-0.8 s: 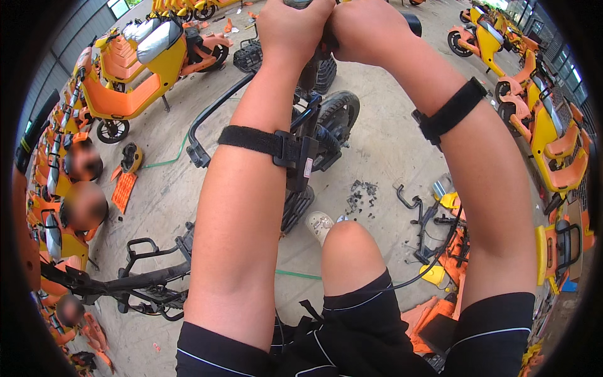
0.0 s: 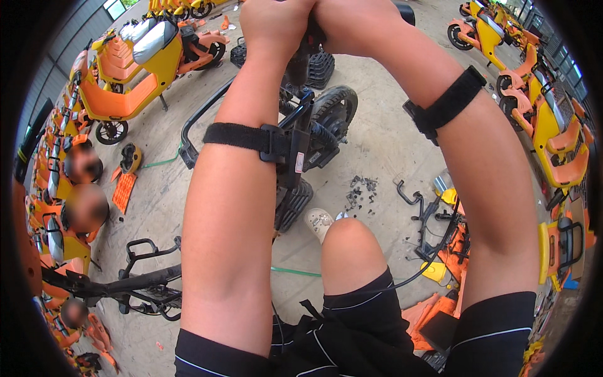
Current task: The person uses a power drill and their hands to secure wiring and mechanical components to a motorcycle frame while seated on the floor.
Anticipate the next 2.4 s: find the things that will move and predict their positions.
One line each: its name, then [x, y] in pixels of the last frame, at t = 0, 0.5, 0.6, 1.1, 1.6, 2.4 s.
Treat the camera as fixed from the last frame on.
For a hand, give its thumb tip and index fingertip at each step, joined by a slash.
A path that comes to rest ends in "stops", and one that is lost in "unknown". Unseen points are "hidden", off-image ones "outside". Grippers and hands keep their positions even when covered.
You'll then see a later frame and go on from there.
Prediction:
blue and black cordless drill: [312, 26] [279, 1] [266, 3] [235, 124] [248, 236] [247, 271]
left hand: outside outside outside [291, 127]/[254, 89] [256, 269]/[222, 231] [256, 279]/[257, 273]
right hand: [334, 30]/[334, 24] [306, 28]/[283, 7] [309, 28]/[292, 12] [300, 185]/[287, 153] [248, 268]/[252, 241] [376, 205]/[379, 204]

